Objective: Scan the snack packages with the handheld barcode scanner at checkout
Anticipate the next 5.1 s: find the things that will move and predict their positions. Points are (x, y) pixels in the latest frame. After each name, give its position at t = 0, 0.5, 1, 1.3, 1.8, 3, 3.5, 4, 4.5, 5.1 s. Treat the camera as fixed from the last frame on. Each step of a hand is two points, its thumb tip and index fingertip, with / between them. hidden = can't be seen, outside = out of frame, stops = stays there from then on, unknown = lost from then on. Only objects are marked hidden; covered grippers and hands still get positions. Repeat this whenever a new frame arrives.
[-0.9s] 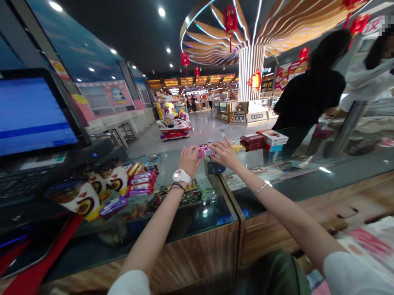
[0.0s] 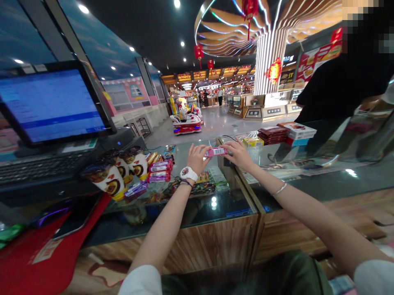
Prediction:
pink snack box: (215, 152) (210, 150) (209, 152) (208, 152) (206, 153) (204, 154) (204, 153) (206, 153) (207, 153) (202, 160)
handheld barcode scanner: (233, 162) (233, 162) (234, 159) (233, 160) (234, 142) (227, 153) (227, 152) (236, 159) stops
left hand: (210, 156)/(211, 148) (205, 154)/(206, 148) (203, 156)/(204, 150) (203, 157)/(204, 151) (201, 156)/(202, 151) (197, 157)/(200, 151) (197, 157)/(200, 151) (199, 157)/(201, 151) (201, 156)/(203, 151) (199, 162)/(202, 157)
right hand: (223, 154)/(219, 147) (238, 145)/(229, 138) (243, 160)/(230, 155) (241, 160)/(230, 156) (234, 152)/(232, 139) (233, 160)/(229, 154) (232, 160)/(226, 151) (243, 159)/(232, 157) (245, 155)/(233, 152) (206, 161)/(201, 156)

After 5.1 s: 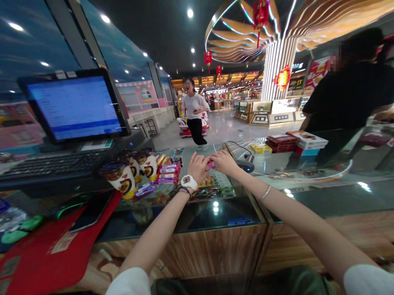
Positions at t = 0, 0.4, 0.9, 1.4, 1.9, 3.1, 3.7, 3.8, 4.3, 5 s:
pink snack box: (210, 164) (203, 165) (202, 167) (200, 169) (194, 162) (186, 158) stops
yellow snack box: (261, 148) (261, 148) (261, 148) (261, 148) (261, 148) (261, 148) (261, 148) (261, 148) (258, 145) (270, 152)
left hand: (207, 167)/(210, 161) (202, 172)/(203, 162) (199, 175)/(200, 172) (200, 183)/(201, 173) (193, 173)/(196, 164) (209, 162)/(210, 154) (265, 157)/(264, 148) (265, 155)/(264, 147) (261, 152)/(258, 148) (267, 155)/(267, 154)
right hand: (214, 165)/(209, 160) (207, 164)/(201, 159) (210, 170)/(200, 166) (209, 181)/(201, 171) (200, 174)/(194, 165) (220, 157)/(214, 146) (265, 155)/(263, 144) (266, 155)/(263, 145) (264, 156)/(259, 147) (273, 163)/(267, 152)

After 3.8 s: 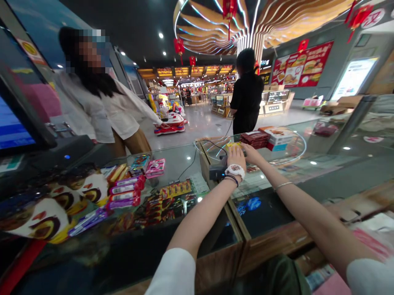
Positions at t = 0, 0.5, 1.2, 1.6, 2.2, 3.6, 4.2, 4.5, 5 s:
yellow snack box: (234, 146) (234, 146) (246, 153) (249, 155) (241, 147) (188, 170) stops
left hand: (241, 157)/(239, 148) (237, 154)/(234, 148) (243, 157)/(242, 155) (245, 156)/(244, 152) (236, 152)/(236, 145) (180, 174)/(183, 164) stops
right hand: (241, 156)/(239, 145) (240, 156)/(235, 147) (249, 163)/(242, 153) (251, 159)/(245, 152) (243, 151)/(238, 144) (197, 168)/(190, 163) (197, 172)/(190, 159) (220, 161)/(209, 152) (227, 168)/(214, 164)

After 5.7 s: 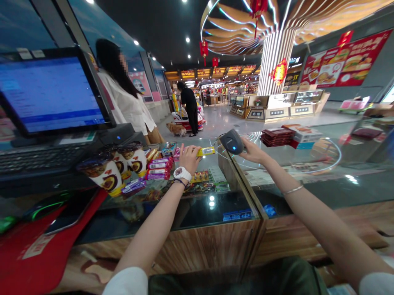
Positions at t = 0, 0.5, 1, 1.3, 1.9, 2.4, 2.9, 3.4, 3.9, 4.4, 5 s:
handheld barcode scanner: (233, 143) (227, 150) (226, 153) (226, 152) (237, 153) (239, 157) stops
yellow snack box: (206, 152) (204, 152) (203, 153) (203, 152) (204, 153) (205, 152) (204, 153) (200, 153) (185, 149) (182, 150) (182, 152)
left hand: (200, 156)/(202, 149) (199, 156)/(200, 150) (197, 157)/(199, 150) (197, 157)/(199, 150) (197, 157)/(200, 151) (198, 157)/(200, 151) (198, 157)/(201, 151) (194, 157)/(195, 149) (178, 156)/(181, 147) (178, 158)/(183, 150) (178, 158)/(182, 155)
right hand: (237, 153)/(231, 142) (234, 158)/(229, 150) (233, 160)/(229, 155) (233, 160)/(229, 152) (243, 158)/(235, 152) (245, 160)/(236, 156) (237, 149)/(228, 140) (204, 156)/(200, 148) (193, 153)/(190, 142) (185, 158)/(186, 147) (186, 159)/(184, 149)

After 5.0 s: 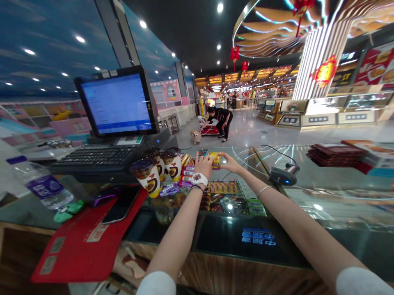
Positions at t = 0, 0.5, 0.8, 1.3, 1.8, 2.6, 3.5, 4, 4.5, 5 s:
white and orange snack box: (374, 152) (374, 152) (374, 152) (374, 152) (374, 152) (374, 152) (371, 140) (380, 146) (388, 156) (388, 164)
white and blue snack box: (377, 166) (377, 166) (377, 166) (377, 166) (377, 166) (377, 166) (375, 155) (384, 161) (382, 174) (386, 175)
left hand: (211, 164)/(214, 161) (207, 165)/(213, 163) (207, 165)/(214, 161) (209, 166)/(213, 156) (233, 169)/(234, 156) (330, 178)/(336, 165) (363, 170)/(357, 157) (368, 177)/(365, 160) (354, 186)/(359, 172) (383, 182)/(379, 157)
right hand: (218, 166)/(216, 155) (221, 167)/(216, 159) (222, 168)/(216, 158) (222, 170)/(217, 156) (247, 171)/(242, 154) (346, 173)/(347, 155) (381, 164)/(386, 145) (387, 173)/(392, 150) (387, 196)/(391, 166) outside

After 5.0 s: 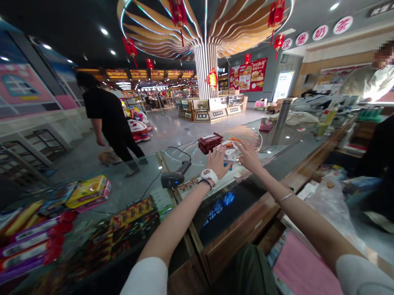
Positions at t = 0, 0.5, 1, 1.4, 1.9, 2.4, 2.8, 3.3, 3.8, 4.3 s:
handheld barcode scanner: (174, 178) (174, 178) (174, 178) (174, 178) (174, 178) (174, 178) (174, 178) (180, 179) (180, 176) (165, 173)
white and orange snack box: (230, 151) (227, 151) (197, 155) (155, 170) (139, 182) (138, 185) (142, 189) (142, 188) (139, 187) (138, 189)
left hand: (231, 163)/(226, 148) (228, 163)/(230, 154) (194, 172)/(200, 161) (141, 185)/(146, 171) (128, 194)/(135, 184) (135, 193)/(138, 184) (137, 192)/(138, 185) stops
right hand: (242, 157)/(234, 143) (239, 153)/(231, 148) (212, 159)/(202, 154) (171, 170)/(159, 166) (160, 180)/(146, 174) (157, 184)/(149, 181) (162, 184)/(149, 176) (192, 173)/(177, 169) (190, 176)/(176, 174) (175, 183)/(167, 176)

